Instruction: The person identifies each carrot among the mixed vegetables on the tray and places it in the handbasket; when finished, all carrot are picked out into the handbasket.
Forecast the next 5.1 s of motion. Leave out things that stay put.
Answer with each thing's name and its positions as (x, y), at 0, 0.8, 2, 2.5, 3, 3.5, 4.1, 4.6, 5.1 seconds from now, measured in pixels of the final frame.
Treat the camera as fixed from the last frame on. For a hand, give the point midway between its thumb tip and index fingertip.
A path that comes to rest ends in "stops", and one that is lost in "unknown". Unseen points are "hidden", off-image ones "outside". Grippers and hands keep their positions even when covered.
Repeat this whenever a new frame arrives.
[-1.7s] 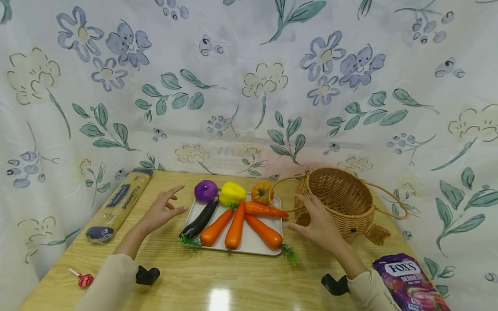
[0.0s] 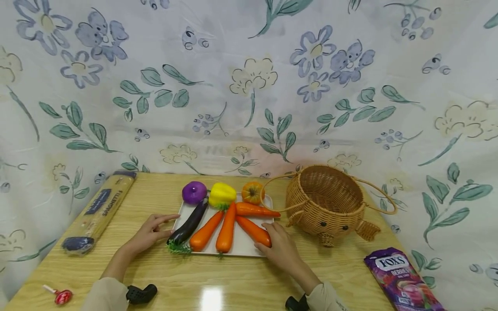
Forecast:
orange toy carrot: (254, 232) (256, 235) (271, 236) (274, 227) (283, 219) (297, 199) (314, 185) (326, 181) (334, 181)
right hand: (253, 235) (257, 238) (273, 239) (277, 230) (283, 222) (299, 203) (319, 188) (331, 184) (337, 184)

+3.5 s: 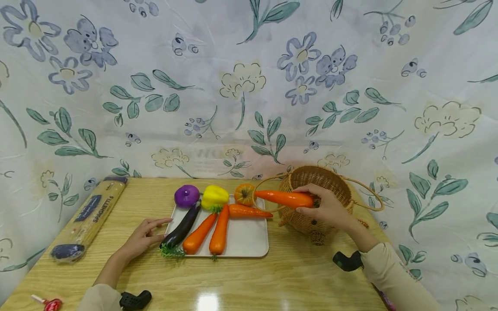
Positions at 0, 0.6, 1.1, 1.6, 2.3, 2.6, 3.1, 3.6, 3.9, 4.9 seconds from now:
orange toy carrot: (287, 199) (303, 184) (315, 181) (323, 180) (315, 182) (313, 182) (309, 185) (308, 190) (308, 194) (311, 200)
right hand: (290, 202) (308, 187) (319, 183) (326, 183) (316, 182) (314, 182) (309, 185) (309, 189) (309, 197) (309, 198)

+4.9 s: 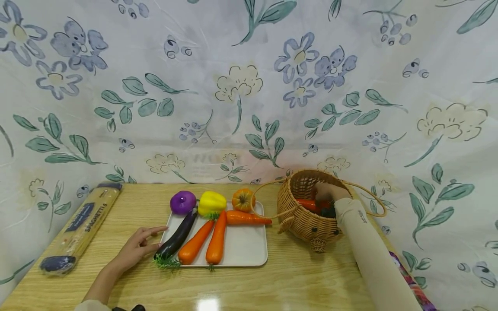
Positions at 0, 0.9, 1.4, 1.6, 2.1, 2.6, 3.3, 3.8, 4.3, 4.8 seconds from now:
right hand: (309, 203) (290, 186) (272, 198) (261, 207) (232, 234) (216, 243) (208, 238) (210, 237) (211, 238) (222, 242)

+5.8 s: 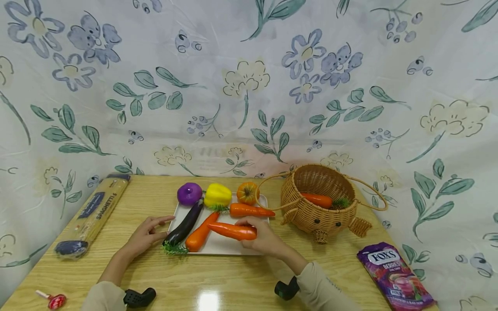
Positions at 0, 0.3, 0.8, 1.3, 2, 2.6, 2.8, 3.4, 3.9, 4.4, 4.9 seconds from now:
orange toy carrot: (234, 231) (236, 229) (240, 230) (251, 219) (275, 194) (293, 189) (303, 187) (321, 184) (319, 187) (317, 183) (314, 186)
right hand: (232, 235) (235, 232) (239, 233) (250, 222) (273, 197) (291, 190) (299, 189) (320, 184) (319, 188) (310, 186) (305, 187)

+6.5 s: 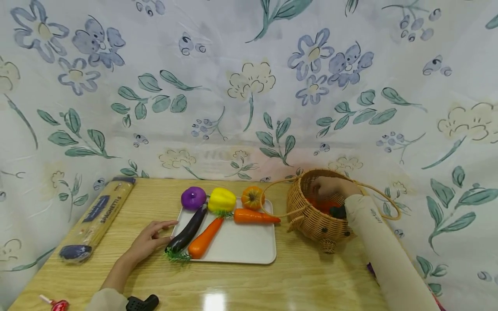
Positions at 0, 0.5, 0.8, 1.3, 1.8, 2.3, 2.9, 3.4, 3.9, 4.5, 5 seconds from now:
orange toy carrot: (205, 238) (205, 238) (205, 238) (205, 238) (206, 235) (212, 233) (226, 232) (229, 236) (231, 237) (235, 236) (240, 232)
right hand: (309, 197) (284, 190) (253, 219) (209, 245) (187, 247) (189, 245) (212, 250) (224, 245) (229, 244) (235, 241) (241, 236)

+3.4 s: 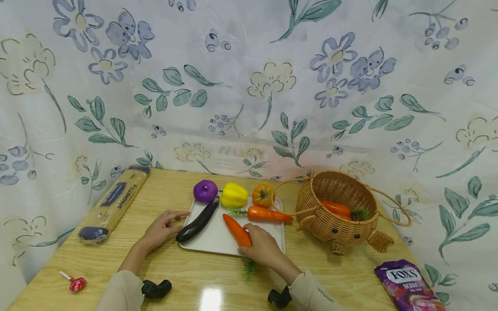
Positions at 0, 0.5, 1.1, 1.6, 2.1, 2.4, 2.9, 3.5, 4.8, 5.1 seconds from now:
orange toy carrot: (238, 232) (241, 232) (245, 232) (251, 228) (258, 226) (265, 218) (284, 204) (322, 192) (334, 187) (330, 190)
right hand: (235, 239) (241, 238) (247, 235) (254, 231) (262, 227) (269, 220) (289, 206) (325, 193) (336, 185) (331, 188)

